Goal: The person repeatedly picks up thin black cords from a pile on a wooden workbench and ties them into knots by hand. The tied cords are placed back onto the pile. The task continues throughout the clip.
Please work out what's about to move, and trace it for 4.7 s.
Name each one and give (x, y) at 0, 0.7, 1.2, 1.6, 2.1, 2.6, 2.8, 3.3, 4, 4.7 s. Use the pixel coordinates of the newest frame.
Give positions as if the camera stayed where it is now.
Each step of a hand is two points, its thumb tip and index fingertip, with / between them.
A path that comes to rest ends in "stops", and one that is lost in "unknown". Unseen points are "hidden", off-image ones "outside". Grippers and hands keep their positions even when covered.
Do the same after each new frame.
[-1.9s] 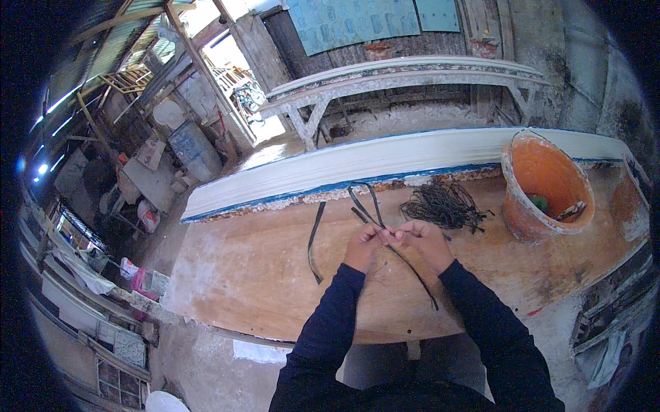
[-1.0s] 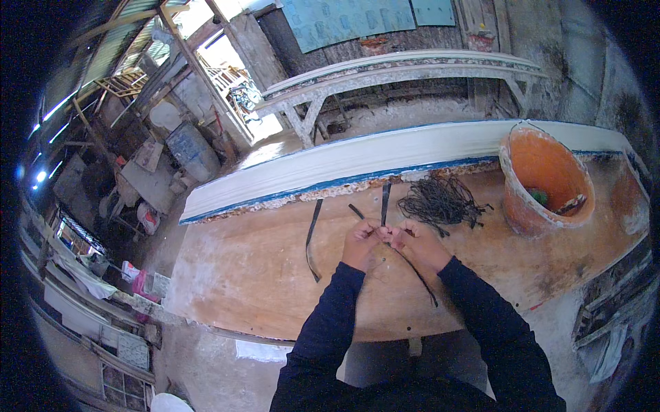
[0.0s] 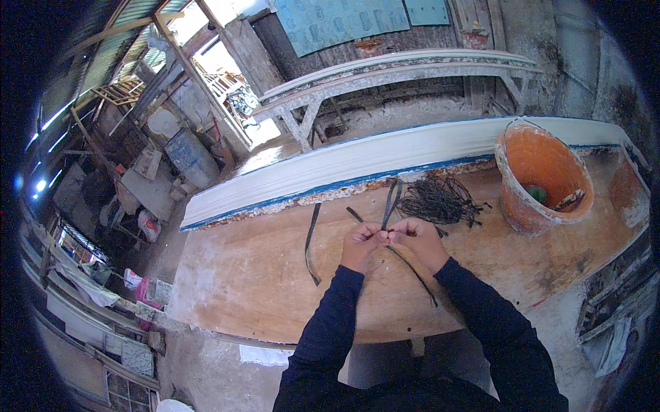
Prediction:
thin black cord: (392, 203) (394, 202) (386, 239) (386, 232) (395, 221) (376, 319) (370, 357) (363, 382) outside outside
left hand: (383, 232)/(382, 230) (382, 233)/(380, 232) (381, 236)/(378, 227) (385, 235)/(379, 221) (388, 236)/(388, 227) (382, 347)/(385, 349) (386, 382)/(385, 385) (366, 400)/(360, 395) outside outside
right hand: (392, 236)/(391, 233) (397, 243)/(393, 238) (395, 246)/(390, 239) (397, 235)/(396, 231) (396, 232)/(398, 234) (390, 344)/(390, 338) (387, 375)/(387, 371) (366, 384)/(366, 379) outside outside

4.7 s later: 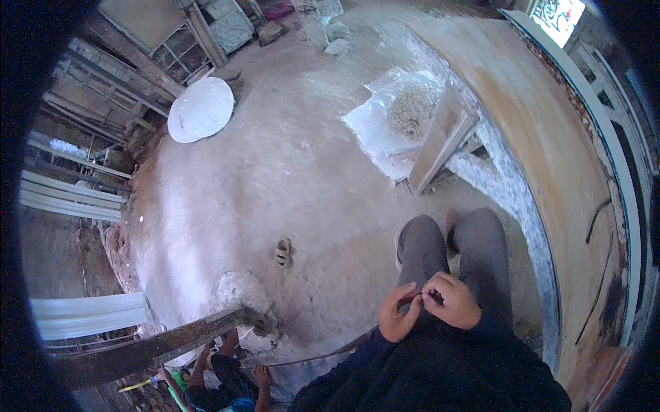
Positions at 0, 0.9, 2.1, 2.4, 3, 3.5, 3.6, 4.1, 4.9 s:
thin black cord: (423, 296) (374, 160) (220, 254) (231, 267) (222, 254) (271, 262) (270, 251) (304, 186) (520, 215)
left hand: (417, 299)/(412, 284) (378, 161)/(372, 156) (223, 255)/(224, 255) (236, 271)/(237, 268) (226, 256)/(226, 255) (271, 262)/(272, 262) (271, 252)/(272, 249) (303, 187)/(311, 187) (525, 207)/(505, 207)
right hand: (425, 299)/(428, 292) (385, 152)/(381, 158) (222, 257)/(226, 249) (234, 274)/(237, 265) (225, 256)/(229, 250) (275, 269)/(280, 262) (276, 259)/(282, 252) (304, 193)/(310, 189) (529, 246)/(528, 249)

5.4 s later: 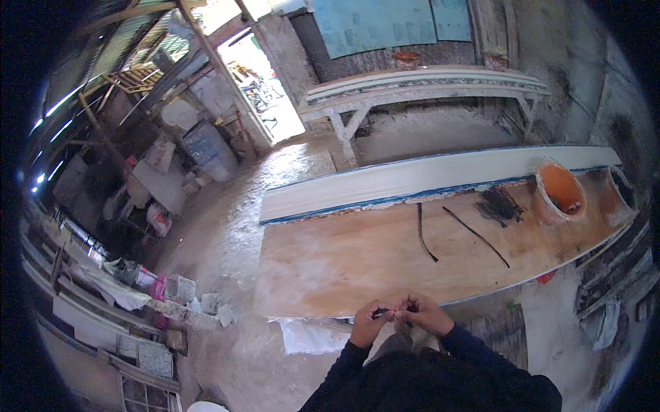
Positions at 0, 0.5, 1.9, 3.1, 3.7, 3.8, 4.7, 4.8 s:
thin black cord: (390, 311) (406, 246) (459, 248) (461, 232) (483, 223) (485, 224) (462, 232) (462, 231)
left hand: (393, 314)/(392, 311) (406, 245)/(405, 245) (453, 252)/(442, 244) (448, 216)/(448, 215) (479, 224)/(476, 223) (481, 225)/(478, 224) (451, 215)/(450, 215) (450, 215)/(450, 214)
right hand: (398, 314)/(399, 311) (411, 252)/(418, 255) (473, 248)/(469, 247) (474, 243)/(472, 242) (487, 218)/(490, 219) (488, 216)/(491, 217) (475, 245)/(473, 242) (476, 245)/(473, 241)

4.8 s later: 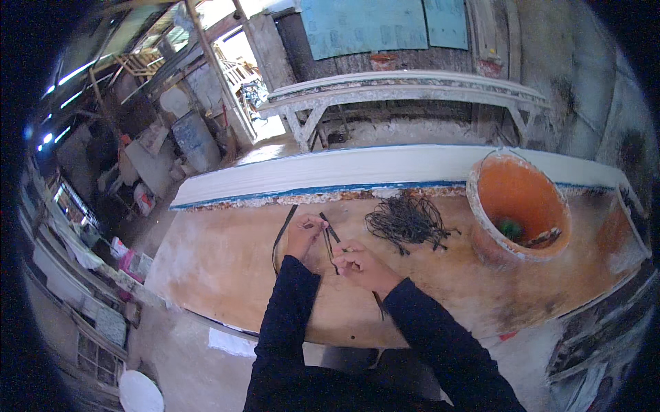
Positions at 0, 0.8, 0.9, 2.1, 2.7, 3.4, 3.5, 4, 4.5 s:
thin black cord: (329, 247) (379, 241) (398, 247) (357, 235) (366, 232) (340, 250) (343, 249) (346, 254) (350, 252)
left hand: (323, 223)/(323, 222) (369, 248)/(368, 249) (381, 260)/(380, 260) (358, 237)/(358, 239) (354, 236)/(350, 240) (338, 227)/(338, 230) (342, 228)/(342, 231) (350, 232)/(349, 234) (353, 235)/(351, 237)
right hand: (338, 271)/(335, 265) (393, 222)/(397, 222) (405, 220)/(408, 219) (360, 249)/(365, 247) (385, 228)/(389, 225) (347, 277)/(339, 268) (348, 278)/(341, 268) (345, 278)/(342, 272) (344, 278)/(346, 272)

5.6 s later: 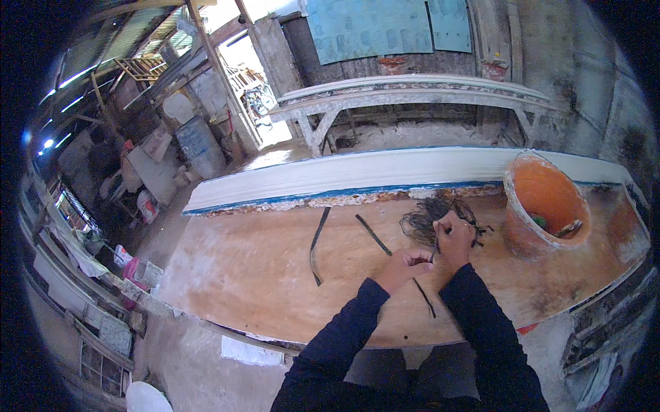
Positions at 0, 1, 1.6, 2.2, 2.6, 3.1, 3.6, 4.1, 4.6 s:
thin black cord: (435, 247) (381, 244) (391, 245) (413, 237) (436, 247) (412, 228) (385, 241) (384, 241) (378, 241)
left hand: (431, 266)/(430, 266) (372, 225)/(368, 228) (384, 226)/(378, 229) (406, 243)/(404, 245) (432, 271)/(427, 270) (393, 231)/(394, 234) (367, 219)/(370, 224) (368, 219)/(368, 227) (359, 218)/(360, 228)
right hand: (438, 224)/(440, 224) (392, 270)/(388, 265) (395, 267)/(397, 262) (425, 235)/(427, 235) (437, 220)/(438, 217) (429, 229)/(434, 228) (401, 261)/(409, 258) (398, 264)/(406, 262) (395, 259)/(402, 256)

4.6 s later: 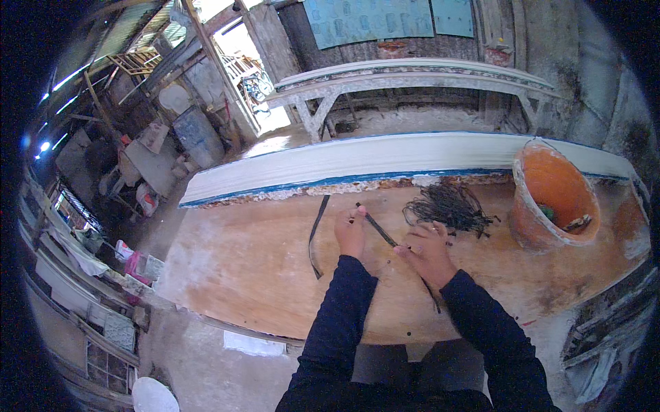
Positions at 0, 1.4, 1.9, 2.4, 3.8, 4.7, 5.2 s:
thin black cord: (423, 281) (401, 254) (411, 225) (398, 216) (421, 196) (401, 196) (411, 187)
left hand: (361, 207)/(362, 217) (382, 235)/(389, 229) (398, 229)/(395, 226) (370, 213)/(371, 207) (376, 213)/(378, 208) (405, 226)/(407, 223) (413, 233)/(414, 226)
right hand: (399, 251)/(406, 248) (415, 263)/(419, 257) (427, 230)/(434, 219) (420, 228)/(421, 238) (485, 194)/(478, 175) (431, 220)/(428, 219) (426, 225)/(422, 223)

